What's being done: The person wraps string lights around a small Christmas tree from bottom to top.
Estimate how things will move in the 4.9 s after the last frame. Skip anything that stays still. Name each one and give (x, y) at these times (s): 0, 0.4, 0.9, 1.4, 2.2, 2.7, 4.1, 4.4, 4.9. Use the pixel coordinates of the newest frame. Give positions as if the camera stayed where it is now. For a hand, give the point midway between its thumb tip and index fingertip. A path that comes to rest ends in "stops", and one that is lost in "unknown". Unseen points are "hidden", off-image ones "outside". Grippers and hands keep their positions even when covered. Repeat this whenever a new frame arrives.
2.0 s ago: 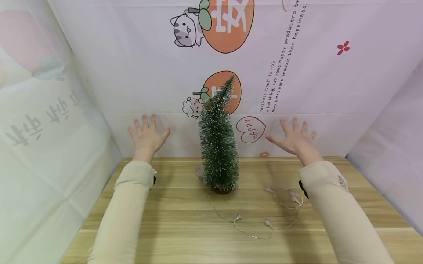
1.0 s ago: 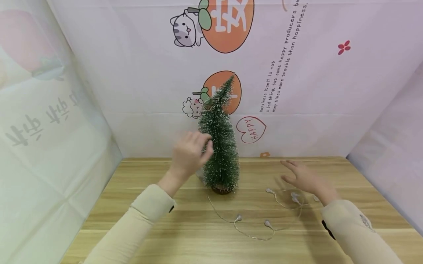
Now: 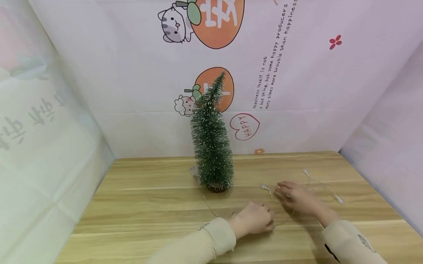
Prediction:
clear string lights with small bulbs: (271, 197) (271, 196) (269, 193) (267, 188) (265, 183) (262, 179) (267, 120) (268, 118) (271, 106)
left hand: (275, 223) (273, 226) (270, 217) (264, 186) (257, 155) (254, 144) (244, 117) (241, 121) (242, 125)
right hand: (284, 196) (283, 198) (283, 198) (277, 189) (286, 160) (292, 151) (323, 110) (320, 100) (318, 75)

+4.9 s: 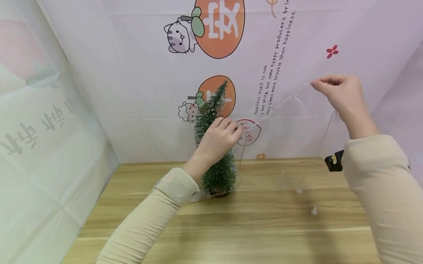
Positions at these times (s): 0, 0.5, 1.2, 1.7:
clear string lights with small bulbs: (271, 112) (269, 104) (261, 113) (248, 105)
left hand: (243, 130) (242, 128) (221, 74) (224, 57)
right hand: (316, 82) (305, 66) (276, 59) (261, 55)

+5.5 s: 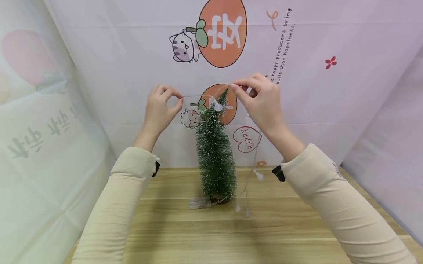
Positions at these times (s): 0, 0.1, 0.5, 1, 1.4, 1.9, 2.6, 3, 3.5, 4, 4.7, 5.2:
clear string lights with small bulbs: (218, 108) (215, 110) (207, 129) (202, 153) (207, 167) (214, 180) (220, 177) (225, 173) (227, 170) (226, 172) (228, 166) (230, 166)
left hand: (185, 99) (184, 102) (179, 115) (179, 130) (184, 141) (189, 151) (224, 166) (228, 162) (230, 161) (230, 162) (228, 165) (228, 165)
right hand: (236, 87) (233, 92) (223, 119) (219, 145) (222, 161) (225, 170) (232, 164) (239, 163) (253, 164) (267, 155) (294, 140) (313, 132)

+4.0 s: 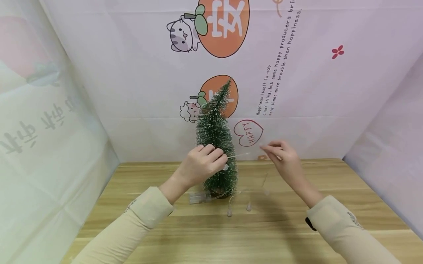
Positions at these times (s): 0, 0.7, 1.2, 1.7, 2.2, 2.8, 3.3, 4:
clear string lights with small bulbs: (226, 167) (228, 162) (230, 161) (231, 159) (234, 156) (235, 159) (233, 155) (236, 157)
left hand: (229, 157) (228, 160) (228, 161) (231, 158) (231, 156) (235, 156) (218, 112) (236, 62)
right hand: (268, 150) (297, 135) (317, 126) (320, 118) (319, 96) (318, 75) (315, 64) (285, 57)

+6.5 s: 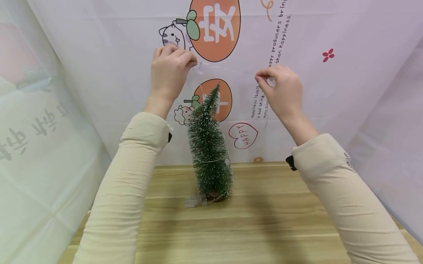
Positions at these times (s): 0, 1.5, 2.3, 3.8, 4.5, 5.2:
clear string lights with small bulbs: (221, 159) (216, 160) (214, 161) (217, 160) (218, 160) (221, 150)
left hand: (200, 61) (176, 83) (183, 125) (230, 125) (223, 126) (220, 116)
right hand: (262, 74) (252, 99) (248, 131) (261, 131) (297, 127) (295, 101)

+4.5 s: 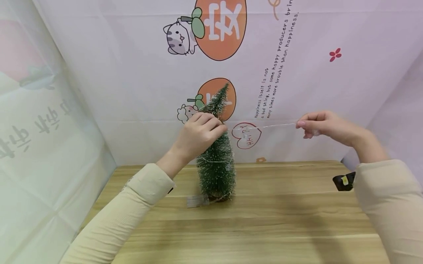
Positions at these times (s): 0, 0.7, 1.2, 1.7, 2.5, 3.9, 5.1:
clear string lights with small bulbs: (221, 160) (225, 150) (224, 149) (222, 149) (219, 149) stops
left hand: (228, 126) (225, 116) (223, 114) (227, 116) (220, 114) (220, 113) (216, 112)
right hand: (302, 128) (301, 101) (280, 78) (252, 66) (248, 101) (238, 72) (235, 106)

